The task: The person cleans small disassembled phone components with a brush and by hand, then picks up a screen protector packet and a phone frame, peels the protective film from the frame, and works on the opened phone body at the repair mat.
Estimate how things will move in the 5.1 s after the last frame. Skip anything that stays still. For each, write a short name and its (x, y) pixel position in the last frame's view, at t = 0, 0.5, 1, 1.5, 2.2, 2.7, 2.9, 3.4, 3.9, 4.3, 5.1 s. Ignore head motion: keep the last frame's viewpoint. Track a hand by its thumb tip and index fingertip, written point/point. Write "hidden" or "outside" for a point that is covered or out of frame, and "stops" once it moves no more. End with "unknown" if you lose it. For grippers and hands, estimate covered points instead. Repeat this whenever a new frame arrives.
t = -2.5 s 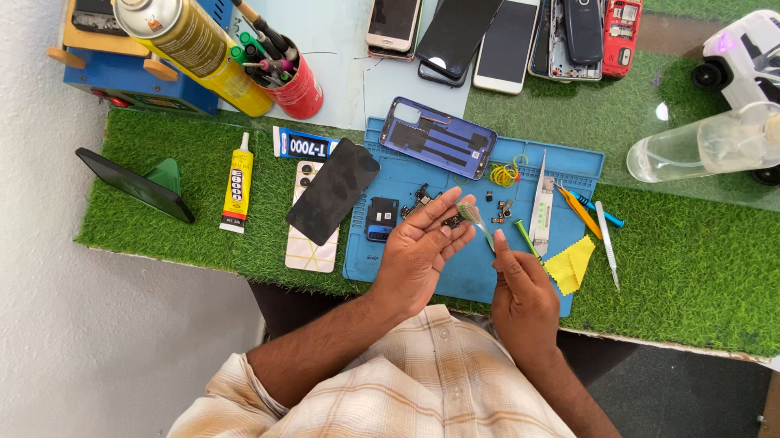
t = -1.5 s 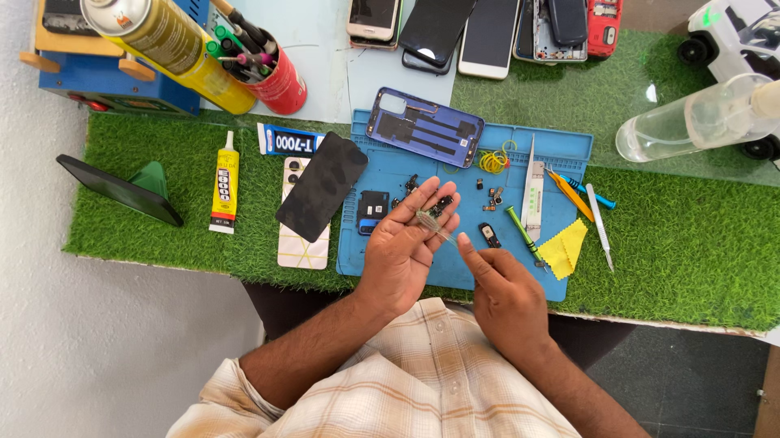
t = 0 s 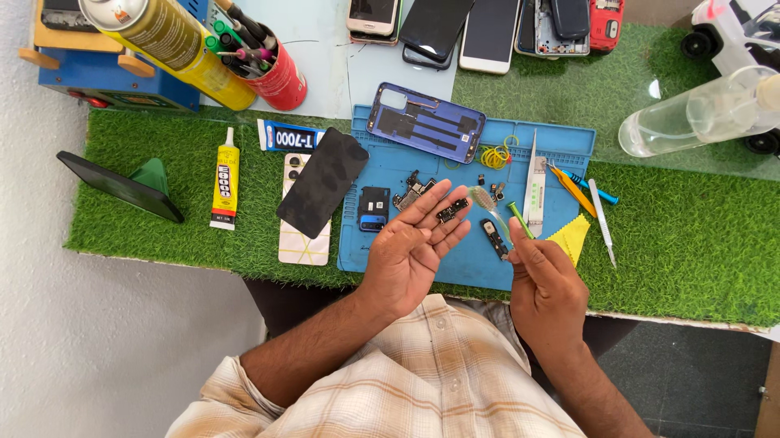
green toothbrush: (506, 231) (465, 238) (480, 233) (487, 227) (474, 226) (492, 231) (527, 216) (522, 223) (499, 240) (516, 225) (455, 247)
small black charging circuit board: (452, 211) (451, 211) (447, 218) (449, 213) (441, 210) (446, 213) (455, 221) (463, 232) (463, 243) (453, 231) (443, 220)
left hand: (427, 231)/(446, 184) (437, 224)/(445, 187) (441, 226)/(450, 189) (440, 225)/(448, 189) (431, 218)/(443, 187) (432, 222)/(443, 190) (434, 226)/(453, 196) (439, 231)/(459, 197) (448, 246)/(449, 188) (435, 232)/(455, 191) (434, 236)/(436, 179)
right hand: (516, 256)/(510, 223) (494, 271)/(479, 236) (499, 265)/(489, 235) (501, 263)/(488, 228) (496, 262)/(483, 226) (502, 254)/(499, 221) (517, 237)/(521, 204) (504, 236)/(505, 213) (477, 249)/(482, 238) (515, 239)/(513, 204) (497, 278)/(464, 246)

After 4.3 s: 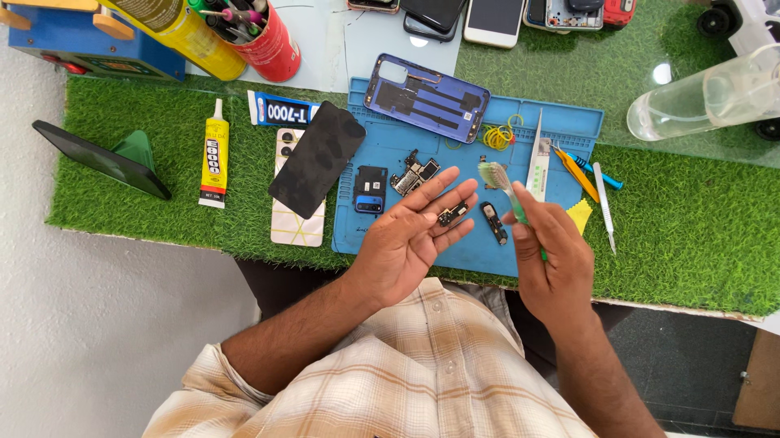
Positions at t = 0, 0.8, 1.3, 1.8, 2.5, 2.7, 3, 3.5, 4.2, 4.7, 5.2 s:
green toothbrush: (518, 209) (454, 231) (477, 208) (471, 213) (467, 220) (484, 209) (535, 218) (510, 208) (487, 222) (487, 223) (505, 212)
small black charging circuit board: (452, 214) (442, 203) (438, 204) (439, 207) (454, 194) (447, 201) (444, 200) (466, 219) (461, 224) (459, 221) (465, 230)
left hand: (433, 214)/(455, 172) (432, 219)/(436, 159) (427, 218)/(432, 155) (430, 215)/(442, 163) (435, 215)/(454, 157) (435, 215)/(451, 161) (435, 210)/(436, 157) (452, 232)/(456, 176) (454, 246)/(461, 212) (454, 243)/(456, 207) (451, 241)/(466, 213)
right hand: (517, 223)/(516, 187) (495, 263)/(463, 229) (506, 251)/(482, 209) (501, 250)/(478, 214) (501, 253)/(476, 219) (507, 245)/(489, 209) (532, 230)/(546, 184) (480, 225)/(482, 213) (470, 222)/(473, 212) (472, 220)/(475, 212) (479, 231)/(479, 221)

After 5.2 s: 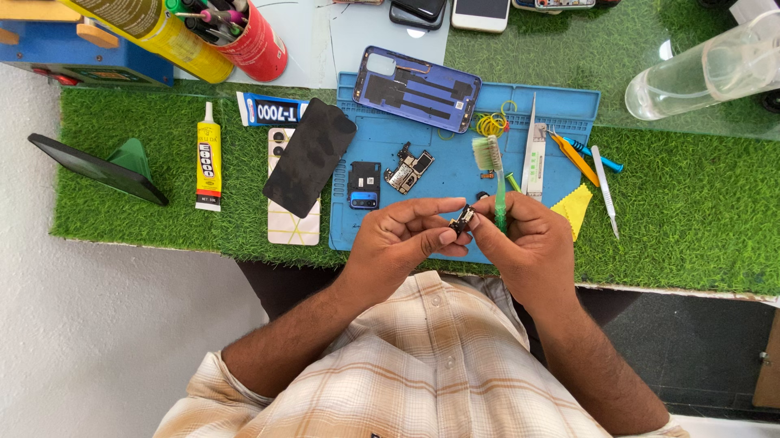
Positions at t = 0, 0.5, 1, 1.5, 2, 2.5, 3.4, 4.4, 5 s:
green toothbrush: (501, 201) (568, 167) (571, 161) (470, 216) (493, 212) (455, 221) (525, 217) (483, 219) (453, 238)
small black charging circuit board: (461, 221) (439, 204) (431, 205) (430, 200) (436, 197) (437, 196) (445, 217) (451, 228) (438, 208)
tiny black rubber cap: (470, 212) (541, 174) (548, 166) stops
left hand: (447, 234)/(461, 204) (432, 218)/(439, 191) (425, 212)/(436, 200) (427, 206)/(439, 169) (426, 206)/(440, 173) (430, 207)/(446, 173) (432, 228)/(452, 182) (434, 221)/(465, 202) (434, 218)/(416, 149)
right hand: (476, 222)/(475, 212) (545, 177)/(545, 169) (559, 169)/(560, 161) (492, 252)/(473, 210) (503, 241)/(494, 199) (485, 257)/(462, 214) (497, 237)/(514, 190) (475, 231)/(471, 191) (486, 264)/(466, 222)

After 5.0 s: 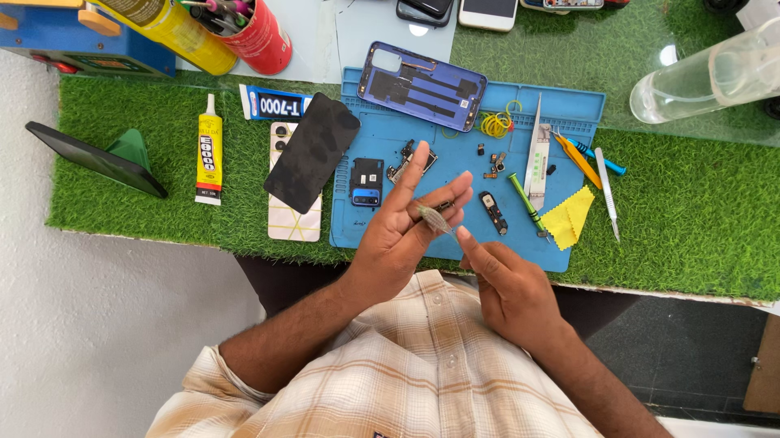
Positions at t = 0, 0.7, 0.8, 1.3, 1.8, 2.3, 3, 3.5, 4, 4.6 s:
green toothbrush: (455, 237) (454, 221) (452, 224) (466, 223) (460, 210) (451, 205) (436, 216) (436, 211) (439, 211) (454, 195)
small black charging circuit board: (441, 207) (416, 202) (416, 202) (417, 198) (428, 203) (429, 188) (429, 187) (428, 186) stops
left hand: (437, 217)/(421, 147) (415, 207)/(378, 146) (414, 207)/(377, 145) (414, 206)/(365, 144) (425, 211)/(430, 151) (399, 180)/(436, 149) (380, 180)/(433, 154) (379, 180)/(432, 152) stops
right hand: (487, 264)/(468, 222) (478, 257)/(467, 215) (475, 261)/(463, 219) (481, 256)/(470, 214) (482, 252)/(464, 207) (482, 250)/(458, 202) stops

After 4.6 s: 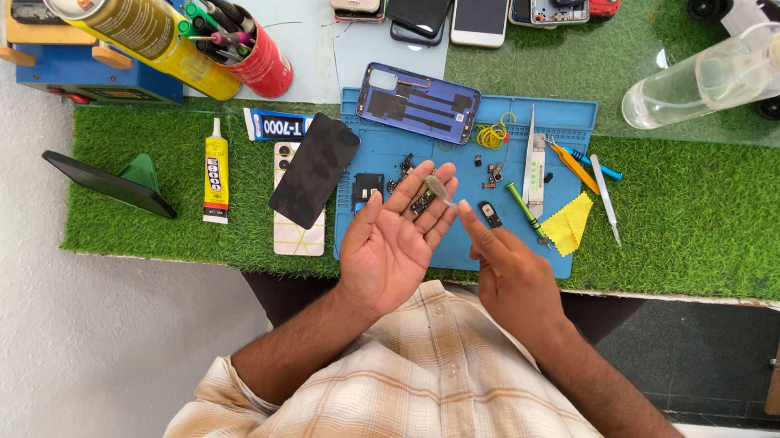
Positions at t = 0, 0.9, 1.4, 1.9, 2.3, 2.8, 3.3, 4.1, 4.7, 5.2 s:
green toothbrush: (453, 206) (497, 216) (505, 202) (519, 211) (545, 224) (546, 222) (530, 204) (499, 201) (492, 217) (496, 230)
small black charging circuit board: (423, 202) (426, 208) (458, 226) (464, 239) (469, 245) (469, 243) (471, 221) (448, 218) (449, 205) (459, 216)
left hand: (375, 190)/(431, 165) (405, 207)/(431, 165) (448, 246)/(445, 179) (459, 264)/(454, 199) (451, 258)/(447, 227) (448, 256)/(444, 231) (418, 226)/(437, 182) (431, 217)/(434, 218) (428, 202)/(440, 182) (448, 212)/(470, 182)
right hand: (485, 264)/(455, 212) (500, 242)/(500, 195) (485, 228)/(486, 215) (486, 242)/(487, 217) (497, 255)/(500, 235) (500, 252)/(498, 230) (495, 231)/(495, 214) (485, 223)/(492, 187) (486, 235)/(489, 194) (471, 225)/(475, 200)

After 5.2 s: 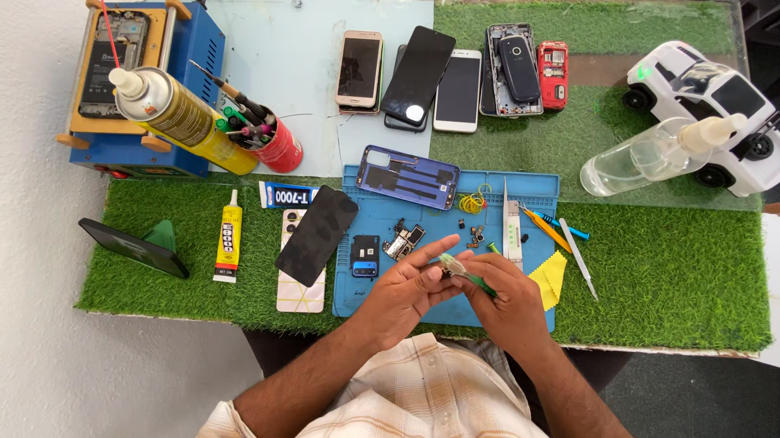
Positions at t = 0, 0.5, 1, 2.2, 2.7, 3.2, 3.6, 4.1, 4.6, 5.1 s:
green toothbrush: (480, 283) (444, 263) (444, 268) (453, 262) (487, 264) (459, 270) (454, 270) (453, 278) stops
small black charging circuit board: (446, 271) (436, 255) (431, 260) (428, 261) (435, 266) (439, 271) (438, 282) (440, 289) (437, 287) (442, 291)
left hand: (436, 268)/(455, 241) (425, 262)/(438, 228) (417, 262)/(434, 230) (412, 258)/(431, 225) (426, 260)/(434, 231) (428, 265)/(437, 253) (431, 272)/(445, 260) (433, 276)/(446, 266) (431, 276)/(444, 264) (435, 284)/(445, 271)
right hand: (458, 280)/(460, 256) (473, 293)/(454, 255) (464, 299)/(448, 261) (475, 291)/(455, 254) (488, 278)/(485, 249) (471, 285)/(462, 263) (474, 287)/(458, 268) (479, 292)/(460, 272) stops

